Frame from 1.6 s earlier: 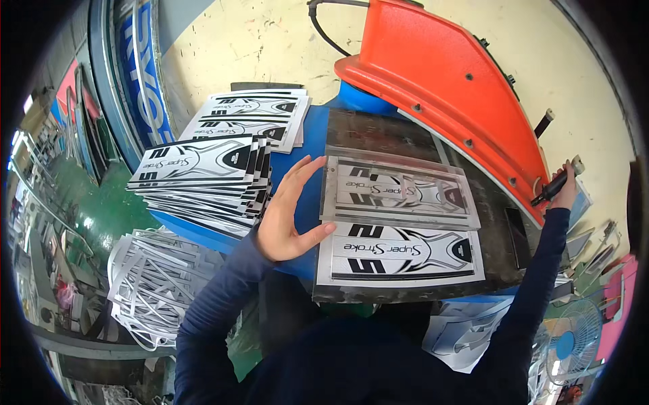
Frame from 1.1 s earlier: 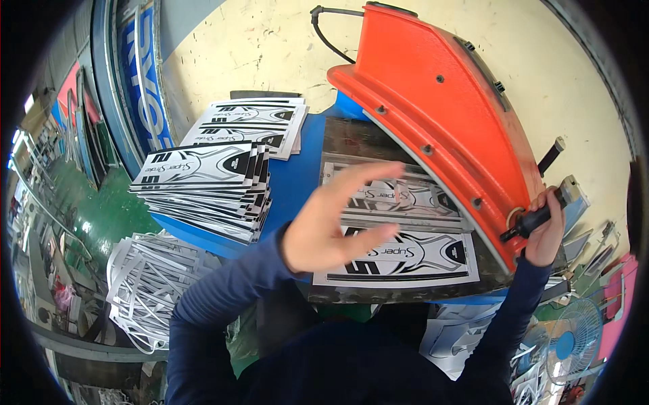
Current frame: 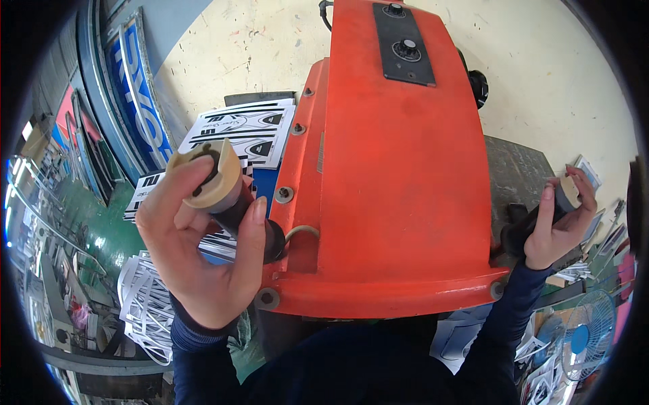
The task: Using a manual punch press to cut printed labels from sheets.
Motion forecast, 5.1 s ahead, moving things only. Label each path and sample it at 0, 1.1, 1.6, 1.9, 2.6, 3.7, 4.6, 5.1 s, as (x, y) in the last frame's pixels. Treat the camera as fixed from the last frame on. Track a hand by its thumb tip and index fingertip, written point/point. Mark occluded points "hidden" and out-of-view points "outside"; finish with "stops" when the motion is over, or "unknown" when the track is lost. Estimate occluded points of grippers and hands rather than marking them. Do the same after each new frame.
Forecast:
red swing arm of punch press: (401, 162) (437, 161) (448, 116) (448, 85) (471, 102) (442, 87) stops
cut Super Stroke label: (396, 266) (396, 266) (396, 266) (396, 266) (396, 266) (388, 268) (405, 231) (579, 230)
left hand: (253, 211)/(190, 161) (333, 274)/(304, 195) (331, 279)/(322, 210) (318, 272)/(316, 210) (308, 299)/(315, 271) (312, 299)/(314, 253) stops
right hand: (552, 187)/(574, 176) (577, 181)/(587, 165) (577, 198)/(567, 183) (575, 164)/(572, 164) (525, 200)/(535, 181) (404, 292)/(396, 269) (450, 257)/(445, 252) (603, 262)/(607, 250)

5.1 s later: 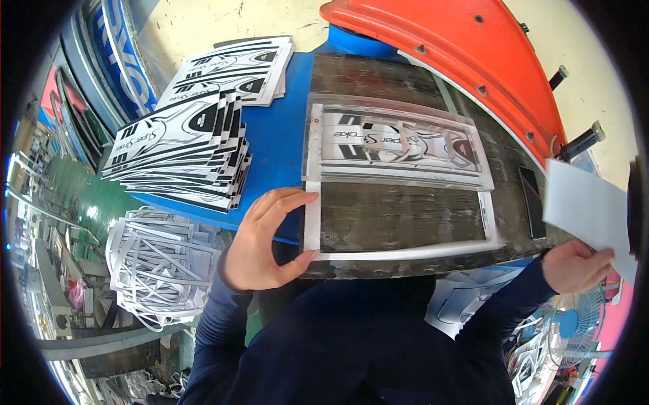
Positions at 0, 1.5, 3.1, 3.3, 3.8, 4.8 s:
clear acrylic cutting die: (401, 144) (392, 142) (556, 147) (555, 149) (551, 140) (544, 140)
cut Super Stroke label: (403, 145) (403, 145) (407, 160) (410, 158) (315, 45) (163, 142)
left hand: (305, 254)/(312, 200) (184, 193)/(184, 156) (406, 188)/(413, 150) (409, 174)/(415, 160) (289, 57)/(286, 43) (316, 208)/(324, 176)
right hand: (609, 251)/(614, 241) (432, 190)/(442, 157) (548, 213)/(521, 173) (550, 212)/(523, 174) (552, 216)/(527, 175) (554, 235)/(537, 191)

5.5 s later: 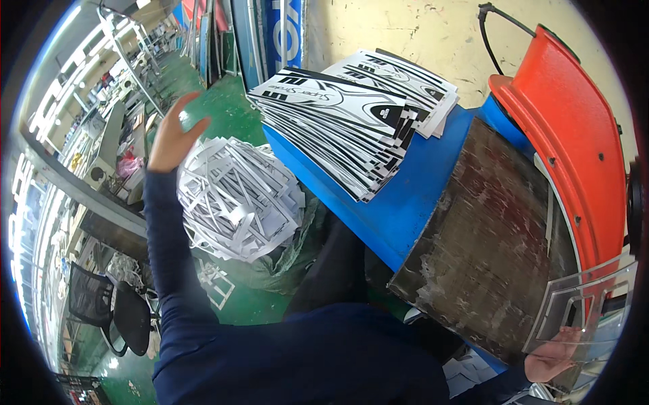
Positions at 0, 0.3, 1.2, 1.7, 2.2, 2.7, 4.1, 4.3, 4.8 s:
clear acrylic cutting die: (583, 314) (579, 315) (591, 296) (591, 299) (598, 294) (614, 281) (489, 264) (492, 268) (489, 271)
printed sheet with white border: (396, 79) (396, 79) (404, 91) (467, 68) (494, 241) (502, 246) (493, 245) stops
left hand: (204, 120)/(201, 94) (386, 85)/(387, 80) (379, 109)/(387, 97) (473, 64)/(473, 59) (459, 302)/(496, 265) (465, 293)/(500, 251) unknown
right hand: (573, 366)/(580, 328) (569, 368)/(577, 328) (559, 375)/(567, 331) (557, 374)/(566, 332) (563, 369)/(568, 328) (565, 352)/(579, 330) (480, 329)/(516, 302) (534, 363)/(575, 312) unknown

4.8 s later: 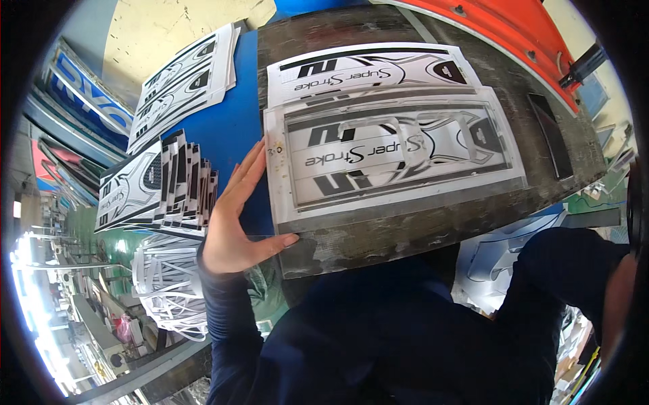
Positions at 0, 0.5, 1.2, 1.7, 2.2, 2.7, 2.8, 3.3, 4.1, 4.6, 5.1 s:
clear acrylic cutting die: (390, 154) (393, 152) (383, 146) (390, 147) (382, 152) (405, 153) (409, 150) (405, 151) (407, 151) (406, 151) (399, 152)

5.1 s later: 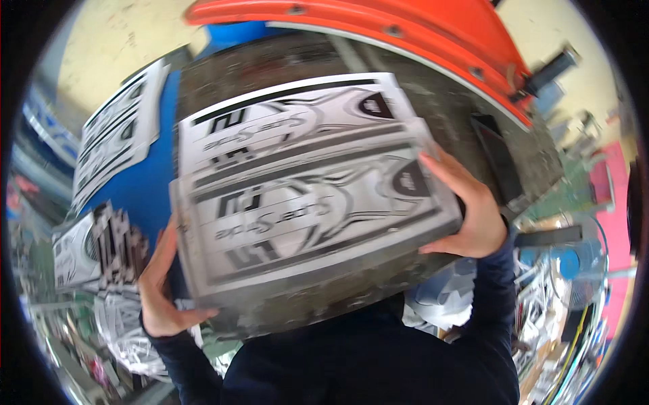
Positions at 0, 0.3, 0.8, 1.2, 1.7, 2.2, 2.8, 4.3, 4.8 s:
red swing arm of punch press: (416, 22) (416, 22) (416, 22) (416, 22) outside outside (210, 102) (298, 88) (185, 46)
clear acrylic cutting die: (314, 210) (293, 211) (293, 211) (302, 210) stops
left hand: (216, 313)/(175, 225) (225, 312)/(182, 221) (225, 309)/(183, 221) (189, 326)/(158, 210) (185, 317)/(157, 217) (244, 357)/(169, 261) unknown
right hand: (426, 248)/(426, 158) (429, 246)/(429, 153) (427, 247)/(431, 151) (555, 80)/(560, 71) (549, 46)/(546, 53) (576, 120)/(560, 97) (561, 90)/(601, 79) (562, 84)/(590, 71) (621, 187)/(582, 89)

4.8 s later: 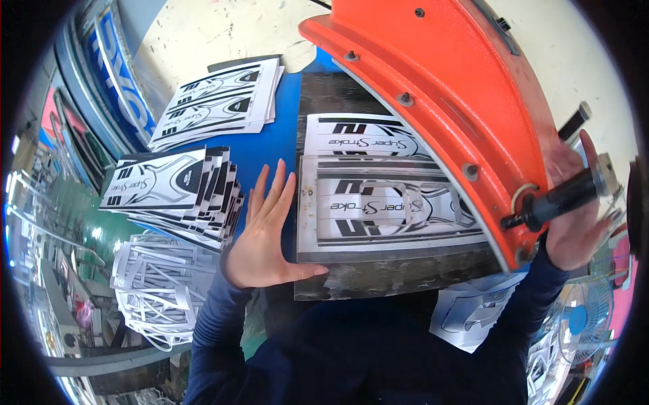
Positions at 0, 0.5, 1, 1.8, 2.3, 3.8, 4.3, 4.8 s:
red swing arm of punch press: (451, 91) (459, 68) (457, 64) (440, 44) stops
clear acrylic cutting die: (390, 208) (390, 208) (390, 208) (399, 172) (544, 148) (532, 141) (530, 143) (541, 123)
printed sheet with white border: (375, 174) (375, 174) (375, 174) (375, 174) (375, 174) (375, 174) (375, 174) (398, 221)
cut Super Stroke label: (390, 210) (390, 210) (390, 210) (390, 210) (403, 214) (47, 176) (161, 178) (161, 178)
left hand: (318, 269)/(291, 173) (317, 268)/(297, 178) (313, 266)/(299, 184) (326, 265)/(304, 191) (397, 247)/(409, 200) (96, 203)/(83, 176) (330, 228)/(334, 179) (371, 286)/(384, 215)
right hand: (606, 203)/(584, 145) (588, 132)/(583, 137) (550, 155)/(564, 143) (451, 257)/(468, 210) (548, 231)/(530, 189) (560, 233)/(530, 191) (555, 231)/(526, 188) (530, 232)/(538, 189)

